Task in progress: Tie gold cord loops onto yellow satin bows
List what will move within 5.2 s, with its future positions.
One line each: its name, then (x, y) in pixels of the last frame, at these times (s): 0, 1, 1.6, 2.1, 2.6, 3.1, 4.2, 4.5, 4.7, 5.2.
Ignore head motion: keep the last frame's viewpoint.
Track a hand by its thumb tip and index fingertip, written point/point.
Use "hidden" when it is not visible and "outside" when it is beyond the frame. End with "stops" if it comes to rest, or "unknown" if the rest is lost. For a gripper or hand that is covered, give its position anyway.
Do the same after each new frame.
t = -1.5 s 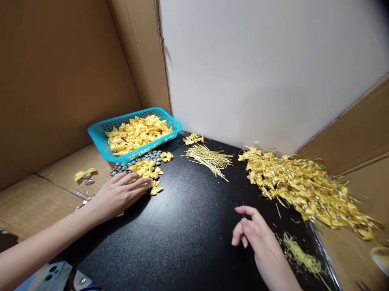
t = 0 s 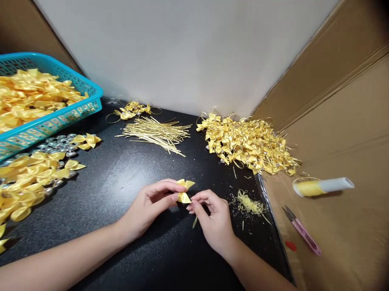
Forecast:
yellow satin bow: (185, 192) (185, 196) (177, 205) (184, 199) (185, 201) (186, 202) (188, 210) (188, 205) stops
left hand: (184, 196)/(186, 193) (183, 202)/(188, 181) (181, 204)/(179, 206) (183, 205)/(185, 194) (183, 207)/(185, 195) (184, 209)/(185, 196) (189, 217)/(190, 206) (187, 211)/(190, 200) (188, 209)/(196, 200) (189, 210)/(202, 201)
right hand: (191, 201)/(190, 205) (192, 204)/(190, 209) (196, 204)/(195, 205) (193, 206)/(189, 211) (192, 206)/(189, 215) (193, 208)/(189, 216) (191, 209)/(189, 219) (194, 207)/(191, 204) (199, 203)/(196, 200) (194, 202)/(190, 205)

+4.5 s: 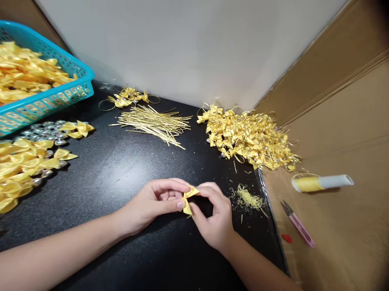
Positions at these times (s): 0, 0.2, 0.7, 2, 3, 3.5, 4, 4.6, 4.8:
yellow satin bow: (188, 199) (189, 199) (189, 200) (190, 209) (174, 195) stops
needle with yellow thread: (189, 214) (189, 213) hidden (204, 198) (188, 191) (187, 197) (182, 213) (189, 206) (188, 207)
small silver bell: hidden hidden hidden hidden hidden hidden (137, 167) (191, 179) (193, 184)
left hand: (186, 205)/(189, 194) (187, 203)/(196, 194) (188, 204)/(202, 195) (189, 205)/(201, 190) (136, 165)/(140, 166) (69, 141)/(50, 154) (138, 163)/(132, 170) (193, 178)/(190, 183) (194, 184)/(191, 186)
right hand: (193, 201)/(191, 198) (199, 197)/(196, 194) (193, 195)/(190, 199) (228, 185)/(226, 190) (198, 198)/(199, 201) (196, 201)/(196, 204) (185, 202)/(188, 203) (192, 194)/(193, 196) (192, 194)/(192, 196)

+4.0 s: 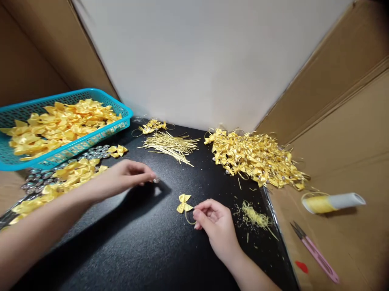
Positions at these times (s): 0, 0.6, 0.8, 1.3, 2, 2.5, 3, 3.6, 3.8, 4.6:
yellow satin bow: (184, 204) (184, 204) (184, 204) (185, 207) (187, 211) (189, 217) (191, 213) (191, 204) (188, 202) (193, 206)
needle with yellow thread: (190, 221) (196, 216) (195, 217) (195, 216) (196, 194) (201, 204) (200, 209) (203, 213) (200, 217) (197, 212)
small silver bell: (156, 179) (198, 191) (199, 196) (199, 204) (192, 209) hidden hidden (193, 208) (189, 210) (193, 211)
left hand: (158, 177)/(152, 182) (200, 190)/(198, 196) (200, 195)/(198, 198) (201, 205)/(200, 207) (195, 184)/(191, 192) (201, 197)/(200, 204) (196, 208)/(192, 204) (190, 203)/(194, 205) (192, 207)/(192, 209) (195, 212)/(198, 196)
right hand: (192, 211)/(195, 214) (199, 205)/(200, 207) (199, 205)/(199, 208) (195, 207)/(201, 209) (190, 213)/(189, 210) (200, 206)/(197, 206) (207, 205)/(202, 211) (219, 204)/(215, 211) (216, 209)/(213, 222) (199, 214)/(202, 228)

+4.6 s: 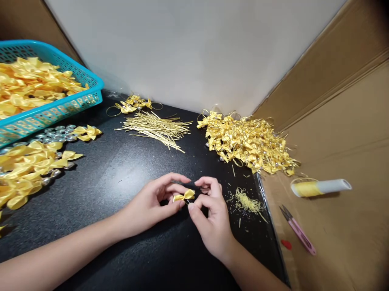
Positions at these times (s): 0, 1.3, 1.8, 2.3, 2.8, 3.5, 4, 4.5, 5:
needle with yellow thread: (188, 203) hidden hidden hidden hidden hidden (183, 193) (192, 190) (203, 188)
left hand: (186, 203)/(189, 186) (180, 197)/(182, 202) (181, 195)/(176, 204) (186, 197)/(184, 201) (183, 199)/(179, 204) (179, 206)/(178, 213) (178, 200)/(176, 208) (179, 202)/(180, 208) (188, 197)/(187, 200)
right hand: (191, 205)/(194, 219) (192, 196)/(187, 209) (194, 198)/(187, 210) (193, 197)/(186, 210) (190, 204)/(190, 221) (189, 205)/(186, 219) (182, 209)/(191, 197) (192, 196)/(192, 201) (222, 179)/(225, 177)

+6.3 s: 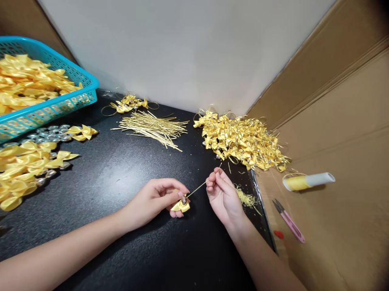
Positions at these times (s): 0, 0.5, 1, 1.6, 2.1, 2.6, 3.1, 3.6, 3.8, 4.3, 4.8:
yellow satin bow: (181, 205) (184, 197) (183, 188) (177, 201) (172, 214) stops
needle with yellow thread: (198, 188) (200, 185) (200, 181) (188, 186) (182, 194) (187, 180) stops
small silver bell: (184, 200) (183, 195) (182, 190) hidden hidden hidden hidden hidden hidden hidden hidden
gold cord piece: hidden hidden hidden hidden hidden hidden (111, 120) (169, 174) (177, 178) (176, 185) (172, 190)
left hand: (187, 193)/(186, 197) (189, 198)/(188, 195) (181, 192)/(185, 173) (183, 211)/(184, 215) (146, 144)/(143, 143) (140, 139)/(133, 142) (104, 119)/(100, 122) (162, 170)/(163, 172) (178, 192)/(168, 184) (171, 183)/(165, 194) (167, 188)/(172, 187)
right hand: (215, 173)/(216, 173) (218, 171)/(219, 171) (216, 168)/(218, 169) (188, 166)/(190, 174) (186, 166)/(188, 171) (175, 164)/(175, 164) (152, 153)/(153, 141) (178, 176)/(180, 180) (183, 178)/(184, 183) (188, 195)/(182, 199) (179, 202)/(171, 195)

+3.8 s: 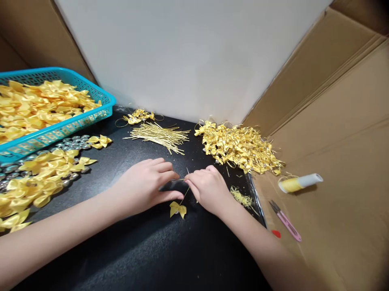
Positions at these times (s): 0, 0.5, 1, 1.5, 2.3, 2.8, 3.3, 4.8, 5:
gold cord piece: (181, 179) (180, 186) (177, 190) (176, 195) (178, 209) (177, 209) (177, 211) (182, 214) (183, 214)
left hand: (182, 191)/(173, 185) (176, 183)/(170, 194) (173, 188)/(177, 188) (172, 190)/(178, 183) (167, 201)/(179, 200) (170, 201)/(180, 202) (169, 203)/(179, 204) (176, 202)/(178, 204) (175, 204)/(179, 205)
right hand: (186, 180)/(187, 185) (191, 194)/(185, 199) (183, 200)/(176, 194) (178, 202)/(188, 186) (175, 205)/(179, 197) (174, 206)/(179, 195) (173, 206)/(178, 202) (177, 204)/(180, 203) (178, 203)/(180, 203)

